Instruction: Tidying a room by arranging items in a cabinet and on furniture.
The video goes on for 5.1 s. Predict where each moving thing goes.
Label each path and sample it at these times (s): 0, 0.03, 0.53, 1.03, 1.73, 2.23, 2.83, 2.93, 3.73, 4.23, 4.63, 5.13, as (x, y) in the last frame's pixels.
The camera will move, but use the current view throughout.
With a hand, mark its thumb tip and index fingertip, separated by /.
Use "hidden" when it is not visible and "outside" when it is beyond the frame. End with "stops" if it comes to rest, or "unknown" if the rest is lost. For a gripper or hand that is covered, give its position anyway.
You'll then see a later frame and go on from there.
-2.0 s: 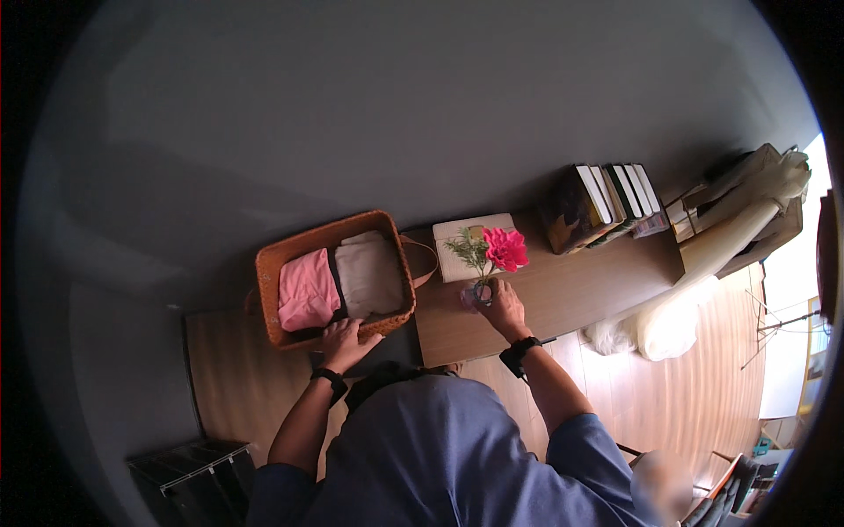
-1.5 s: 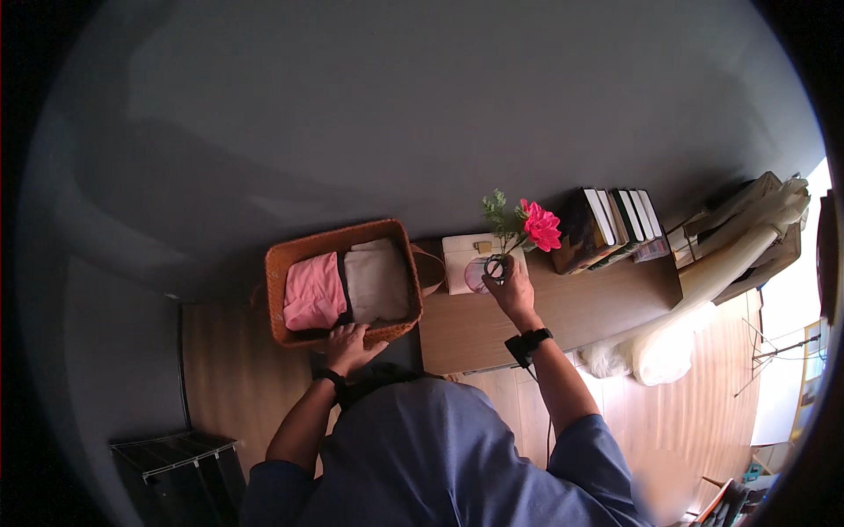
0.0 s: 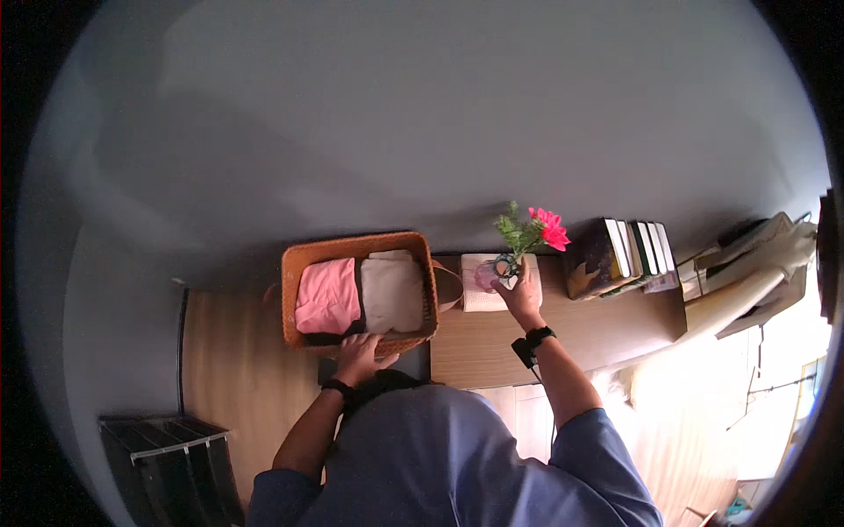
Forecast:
left hand: (397, 358)/(382, 336) (397, 358)/(381, 336) (387, 354)/(375, 334) (402, 361)/(389, 336) (335, 350)/(328, 339) (334, 347)/(323, 336) (393, 388)/(400, 367) (407, 408)/(419, 392) (490, 484)/(491, 477) outside/(448, 524) outside outside
right hand: (494, 285)/(526, 256) (494, 287)/(528, 258) (510, 341)/(536, 320) (516, 383)/(532, 369) (460, 470)/(478, 468) (435, 502)/(449, 503) outside outside (322, 522)/(315, 513) (294, 478)/(295, 464) (242, 505)/(240, 499) (229, 522)/(229, 516)

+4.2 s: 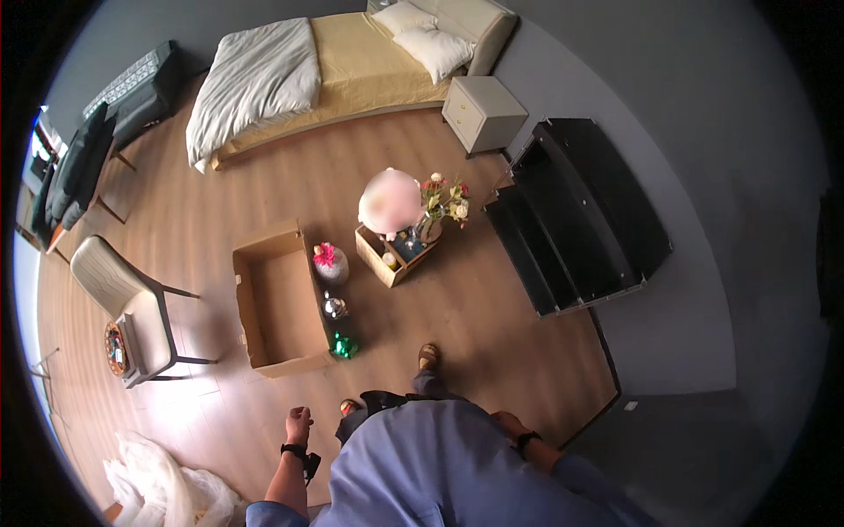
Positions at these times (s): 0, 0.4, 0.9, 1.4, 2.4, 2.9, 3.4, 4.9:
silver vase with mixed flowers: (433, 221) (433, 221) (433, 221) (433, 221) (432, 228) (461, 210) (480, 162) (487, 78)
left hand: (306, 409)/(306, 409) (358, 375)/(353, 378) (393, 309)/(386, 316) (416, 248)/(413, 257) (441, 236)/(447, 245) (471, 217)/(452, 232) (488, 173)/(467, 174) (491, 80)/(485, 79)
right hand: (484, 417)/(486, 425) (527, 332)/(527, 330) (533, 283)/(532, 284) (497, 190)/(494, 192) (441, 236)/(442, 241) (472, 220)/(471, 226) (494, 176)/(498, 185) (498, 92)/(498, 97)

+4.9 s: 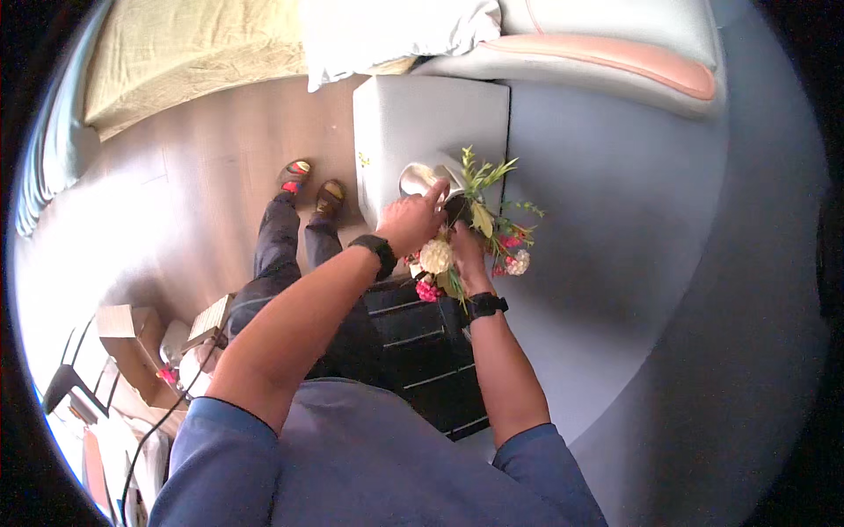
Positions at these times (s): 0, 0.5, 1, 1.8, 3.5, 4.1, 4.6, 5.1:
silver vase with mixed flowers: (442, 195) (468, 192) (458, 189) (463, 185) (460, 196) stops
left hand: (444, 217)/(443, 181) (469, 199)/(473, 176) (450, 205)/(452, 173) (320, 193)/(318, 192) (164, 147)/(173, 139) (116, 128)/(118, 132) (83, 327)/(108, 318) (143, 419)/(158, 416)
right hand: (457, 218)/(451, 218) (471, 215)/(462, 222) (462, 211)/(445, 213) (490, 240)/(463, 234) unknown

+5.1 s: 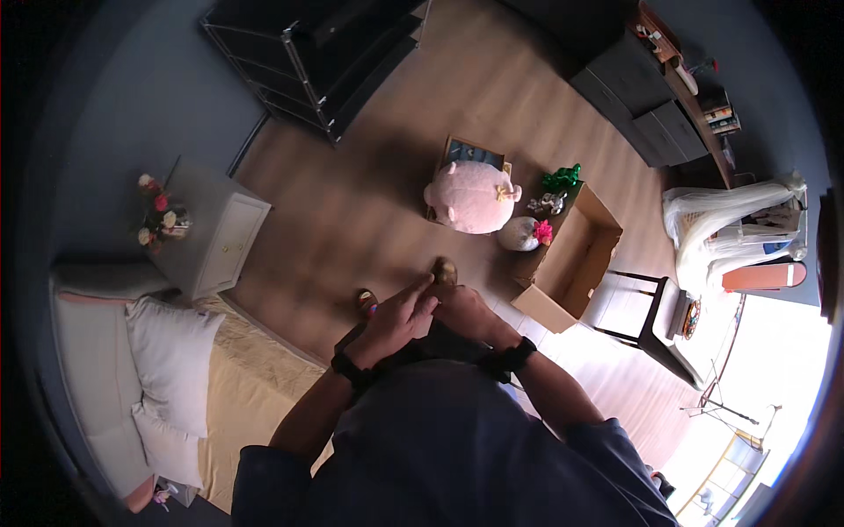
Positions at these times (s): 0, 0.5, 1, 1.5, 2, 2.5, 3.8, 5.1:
pink plush pig: (471, 196) (471, 196) (473, 199) (462, 212) (413, 283) (311, 406) (275, 455) (274, 455)
left hand: (431, 301)/(431, 278) (449, 244)/(444, 250) (455, 223)/(441, 220) (458, 254)/(454, 253) (435, 318)/(438, 320) (354, 416)/(359, 408) (287, 444)/(305, 463) (412, 440)/(422, 439)
right hand: (431, 307)/(429, 300) (510, 218)/(507, 227) (501, 193)/(506, 204) (504, 214)/(503, 214) (450, 252)/(450, 248) (298, 379)/(302, 372) (267, 445)/(245, 435) (267, 377)/(264, 359)

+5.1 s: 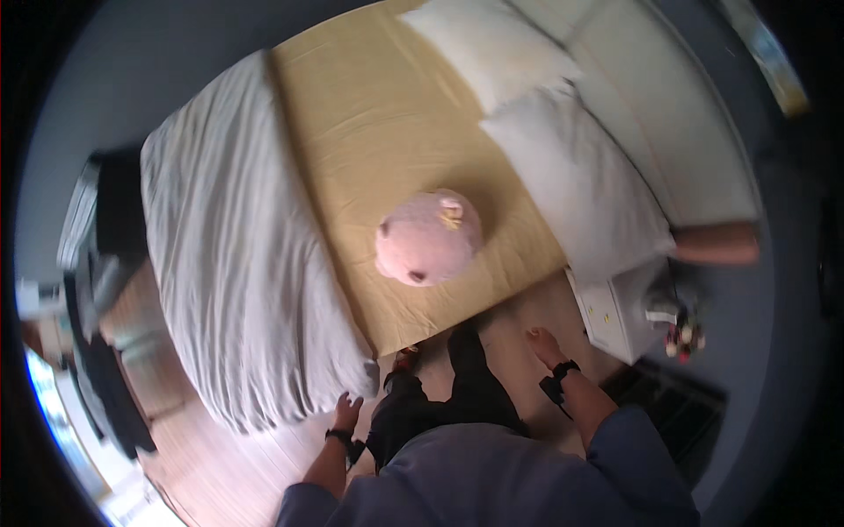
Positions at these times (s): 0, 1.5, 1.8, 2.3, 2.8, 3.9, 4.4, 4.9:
left hand: (362, 400)/(348, 393) (583, 407)/(582, 397) (626, 441)/(626, 432) (620, 499)/(620, 492) (599, 521)/(598, 516) outside outside outside
right hand: (523, 333)/(531, 328) (462, 481)/(460, 479) (510, 487)/(503, 480) (518, 491)/(511, 484) (523, 509)/(526, 503) (590, 512)/(597, 506) outside outside

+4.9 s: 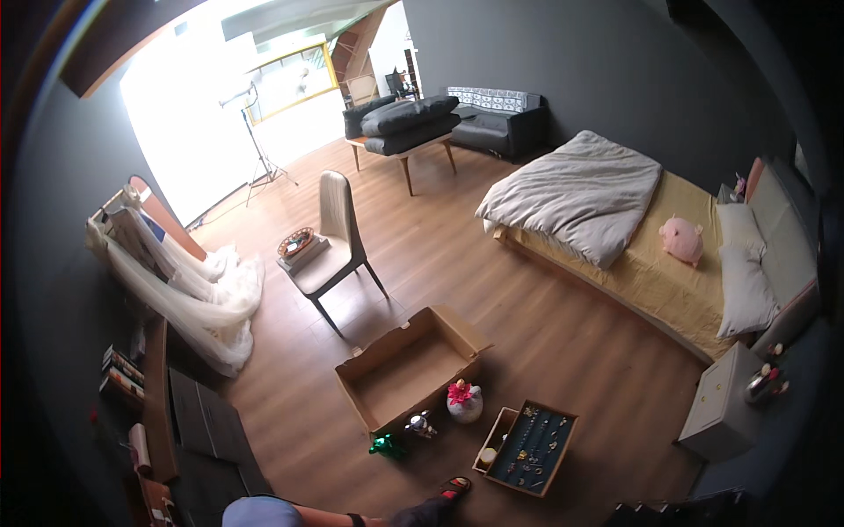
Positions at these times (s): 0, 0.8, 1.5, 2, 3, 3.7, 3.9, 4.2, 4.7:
left hand: outside/(415, 521) (514, 450)/(501, 448) (510, 442)/(505, 442) (505, 448)/(505, 442) (507, 446)/(503, 440) stops
right hand: outside (566, 474)/(570, 475) (563, 463)/(566, 465) (560, 462)/(561, 466) (560, 462)/(560, 467) (559, 463)/(558, 467) (555, 460)/(553, 465) (555, 463)/(554, 469) (550, 461)/(546, 474)

